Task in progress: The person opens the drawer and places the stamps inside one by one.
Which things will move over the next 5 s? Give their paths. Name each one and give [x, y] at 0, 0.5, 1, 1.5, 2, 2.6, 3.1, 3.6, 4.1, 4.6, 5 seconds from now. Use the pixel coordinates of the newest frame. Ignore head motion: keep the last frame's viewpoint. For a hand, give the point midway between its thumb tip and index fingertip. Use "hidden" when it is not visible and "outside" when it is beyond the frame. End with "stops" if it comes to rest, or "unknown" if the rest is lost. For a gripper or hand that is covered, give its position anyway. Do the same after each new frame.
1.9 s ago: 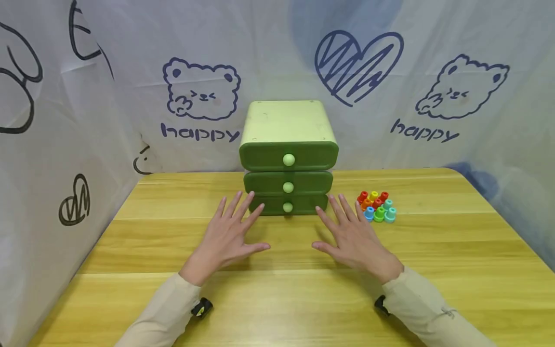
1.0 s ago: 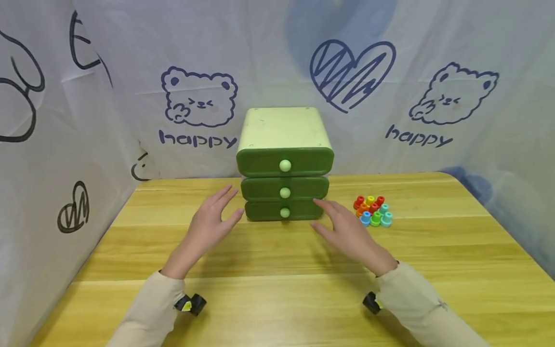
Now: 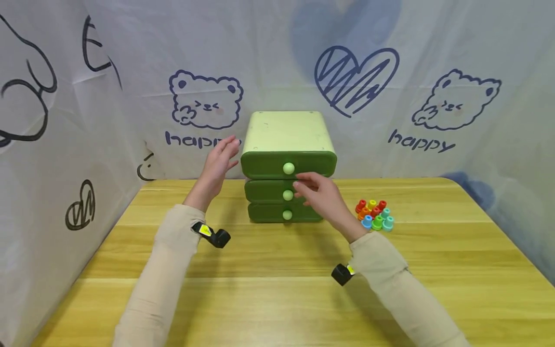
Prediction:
dark green drawer with round knob: [289, 164] [289, 164] [289, 164] [288, 164] [289, 164] [289, 168] [290, 172] [290, 178] [289, 184] [289, 188] [289, 192]
left hand: [237, 141] [248, 136] stops
right hand: [292, 180] [287, 176] [285, 175] [282, 172] [283, 174] [284, 180] [284, 186] [284, 195] [284, 203] [284, 215] [284, 221]

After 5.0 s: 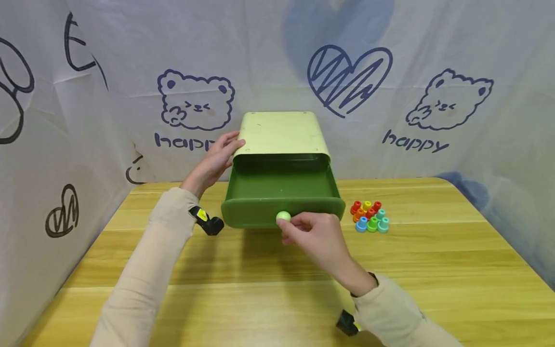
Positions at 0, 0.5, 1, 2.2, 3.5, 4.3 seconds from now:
right hand: [278, 224] [278, 231] [279, 233] [365, 191] [375, 222] [374, 223]

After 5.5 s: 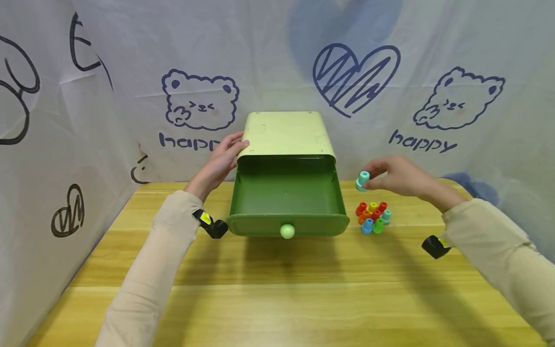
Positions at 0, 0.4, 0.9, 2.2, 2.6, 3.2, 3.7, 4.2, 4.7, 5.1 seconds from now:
turquoise stamp: [362, 180] [354, 168] [321, 151] [257, 186] [258, 192] stops
right hand: [356, 183] [347, 172] [316, 156] [256, 185] [256, 191] [254, 191] [261, 184] [266, 177] [294, 160] [331, 149]

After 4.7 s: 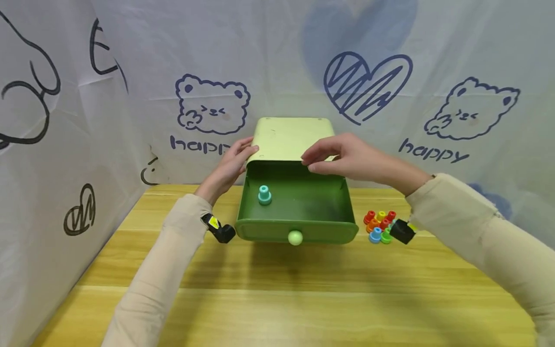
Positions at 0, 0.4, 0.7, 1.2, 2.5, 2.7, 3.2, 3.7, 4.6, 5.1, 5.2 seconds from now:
green stamp: [386, 236] [386, 236] [386, 236] [386, 236] [386, 236] [386, 236] [388, 237] [388, 236] [395, 224] [380, 201] [378, 198]
right hand: [304, 165] [341, 156] [367, 163] [383, 187] [381, 225] [380, 227] [380, 230] [379, 233] [383, 217] [372, 197] [370, 195]

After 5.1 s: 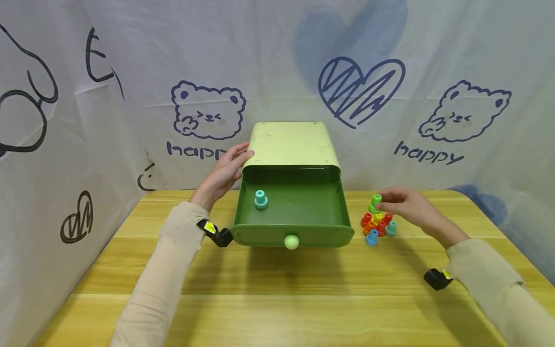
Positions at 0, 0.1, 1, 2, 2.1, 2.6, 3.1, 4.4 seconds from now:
green stamp: [375, 203] [373, 200] [347, 174] [291, 179] [287, 180] [280, 190] [280, 197] [280, 201]
right hand: [368, 200] [366, 197] [343, 173] [289, 178] [285, 179] [279, 191] [279, 195] [300, 190]

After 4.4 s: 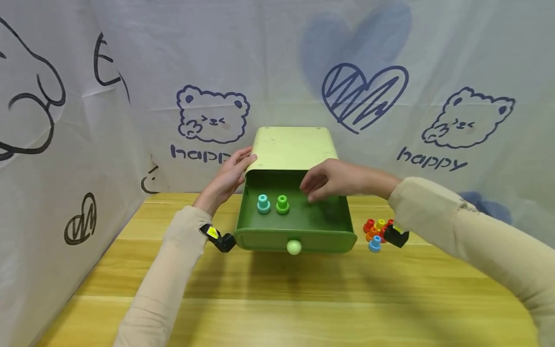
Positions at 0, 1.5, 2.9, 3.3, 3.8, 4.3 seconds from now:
blue stamp: [375, 245] [375, 245] [375, 247] [375, 246] [371, 228] [370, 213]
right hand: [303, 194] [372, 219] [366, 244] [366, 242] [362, 224] [361, 211]

